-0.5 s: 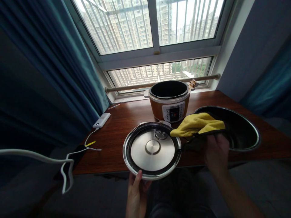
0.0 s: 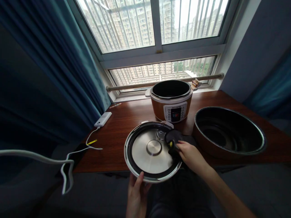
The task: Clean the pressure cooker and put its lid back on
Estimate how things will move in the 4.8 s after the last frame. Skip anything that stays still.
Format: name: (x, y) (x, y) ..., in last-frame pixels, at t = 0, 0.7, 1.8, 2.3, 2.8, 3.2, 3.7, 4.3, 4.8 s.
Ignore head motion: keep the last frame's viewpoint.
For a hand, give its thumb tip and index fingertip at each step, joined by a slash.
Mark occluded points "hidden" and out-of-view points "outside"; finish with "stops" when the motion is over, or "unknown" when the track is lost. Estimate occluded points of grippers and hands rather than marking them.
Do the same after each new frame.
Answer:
round steel pressure cooker lid: (154, 150) (153, 148) (122, 137) (123, 137) (124, 134) stops
gray and yellow cleaning cloth: (176, 142) (161, 161) hidden hidden (188, 86) (183, 90) (187, 83) (182, 89) (185, 87)
left hand: (144, 171)/(138, 163) (142, 170)/(138, 166) (117, 148)/(114, 143) (119, 147)/(117, 145) unknown
right hand: (179, 150)/(174, 151) (155, 184)/(148, 179) unknown

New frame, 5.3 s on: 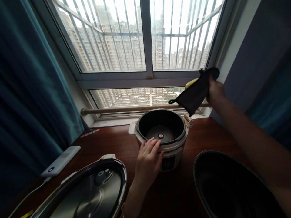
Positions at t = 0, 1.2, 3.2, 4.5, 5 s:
gray and yellow cleaning cloth: (196, 93) (161, 113) (172, 142) hidden (156, 131)
left hand: (161, 152)/(162, 141) (161, 153)/(162, 142) (170, 143)/(172, 139) unknown
right hand: (209, 74)/(201, 77) (166, 110)/(163, 109) outside (161, 169)/(179, 159) (161, 169)/(179, 158)

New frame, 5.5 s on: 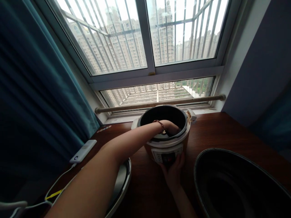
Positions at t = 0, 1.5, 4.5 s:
gray and yellow cleaning cloth: (175, 132) (162, 131) hidden
left hand: (176, 137)/(179, 140) (161, 131)/(162, 130) unknown

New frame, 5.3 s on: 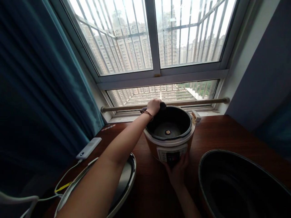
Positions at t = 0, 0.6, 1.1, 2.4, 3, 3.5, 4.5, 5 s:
gray and yellow cleaning cloth: (161, 107) (156, 99) hidden (162, 135) (160, 135) (167, 138) (177, 135) (169, 133)
left hand: (159, 104)/(161, 103) (154, 92)/(154, 92) unknown
right hand: (165, 162)/(184, 155) (165, 162)/(184, 154) (165, 162)/(184, 154) (165, 163)/(184, 155) (166, 184)/(167, 165) (187, 136)/(180, 130) (190, 135)/(183, 128) (189, 135)/(183, 128)

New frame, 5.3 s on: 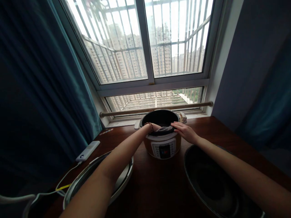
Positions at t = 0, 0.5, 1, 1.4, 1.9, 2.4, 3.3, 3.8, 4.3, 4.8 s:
gray and yellow cleaning cloth: (160, 134) (159, 142) (151, 143) (167, 139) (160, 133) (143, 134) (150, 121) (167, 116) (173, 121) (163, 127)
right hand: (175, 130)/(171, 125) (175, 130)/(170, 125) (152, 142)/(151, 132) (170, 134)/(167, 134) (157, 136)/(155, 135) (160, 128)/(155, 126) (169, 141)/(166, 130) stops

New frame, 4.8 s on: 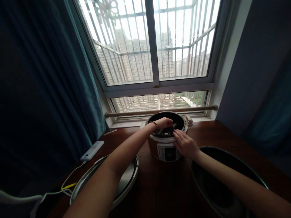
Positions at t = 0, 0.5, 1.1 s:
gray and yellow cleaning cloth: (169, 129) (162, 127) (163, 127)
left hand: (171, 127)/(172, 127) (161, 122)/(162, 123) (160, 122)/(160, 123)

